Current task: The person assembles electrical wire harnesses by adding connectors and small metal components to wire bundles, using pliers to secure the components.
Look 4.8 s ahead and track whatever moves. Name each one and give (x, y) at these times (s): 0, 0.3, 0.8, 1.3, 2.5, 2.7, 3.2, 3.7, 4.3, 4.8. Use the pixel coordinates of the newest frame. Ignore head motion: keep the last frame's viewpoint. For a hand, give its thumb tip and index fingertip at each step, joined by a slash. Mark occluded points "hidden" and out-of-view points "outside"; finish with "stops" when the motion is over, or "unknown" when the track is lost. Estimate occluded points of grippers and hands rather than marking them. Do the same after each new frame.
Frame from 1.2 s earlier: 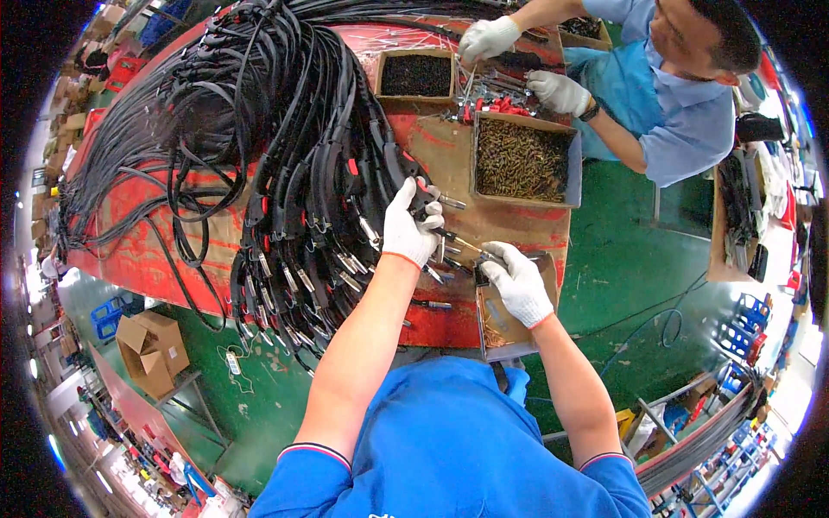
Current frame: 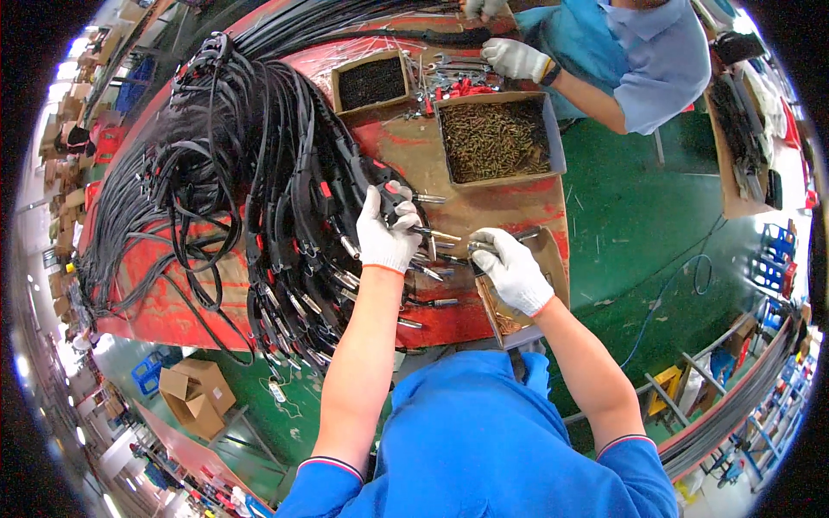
small brass tip connector: (447, 236) (447, 238) (459, 231) (461, 233) (466, 231) (465, 231) (461, 232) (455, 235) (459, 233) hidden
left hand: (372, 185)/(393, 183) (376, 186)/(393, 184) (365, 183)/(388, 175) (383, 168)/(394, 177) (392, 170)/(399, 178) (392, 172)/(398, 180) (393, 173)/(400, 176) (398, 177)/(406, 177) stops
right hand: (481, 254)/(480, 239) (473, 249)/(475, 233) (478, 243)/(479, 228) (476, 244)/(478, 230) (473, 238)/(477, 225) (470, 239)/(475, 226) (467, 235)/(472, 231) (464, 221)/(468, 245) (461, 242)/(473, 236) (448, 228)/(456, 232)

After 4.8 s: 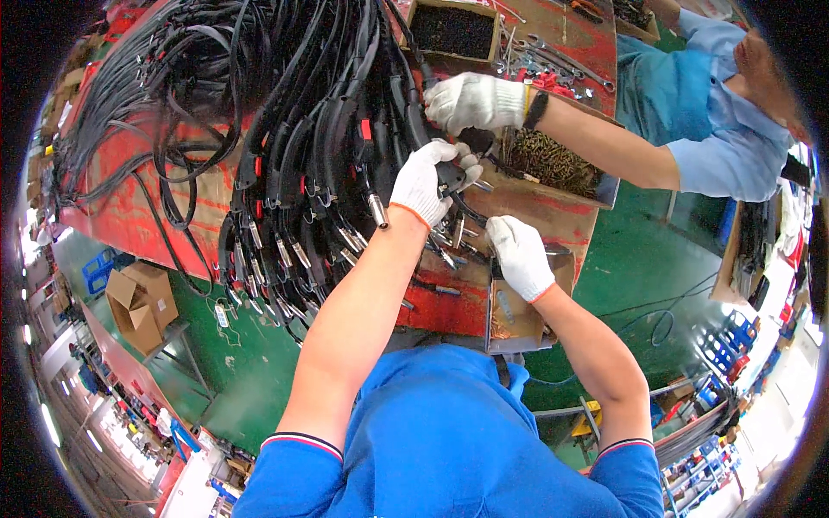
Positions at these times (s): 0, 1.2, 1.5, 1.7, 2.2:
black welding torch with red trigger and cable: (448, 175) (455, 136) (443, 124) (436, 118) (434, 130)
small brass tip connector: hidden (510, 180) (488, 165) (483, 167) (468, 170)
left hand: (454, 148)/(453, 147) (459, 165)/(466, 124) (456, 156)/(469, 138) (452, 148)/(461, 134) (445, 147)/(464, 138)
right hand: (492, 223)/(493, 227) (576, 288)/(562, 285) (605, 306)/(592, 302) (587, 311)/(580, 307) (509, 325)/(510, 322)

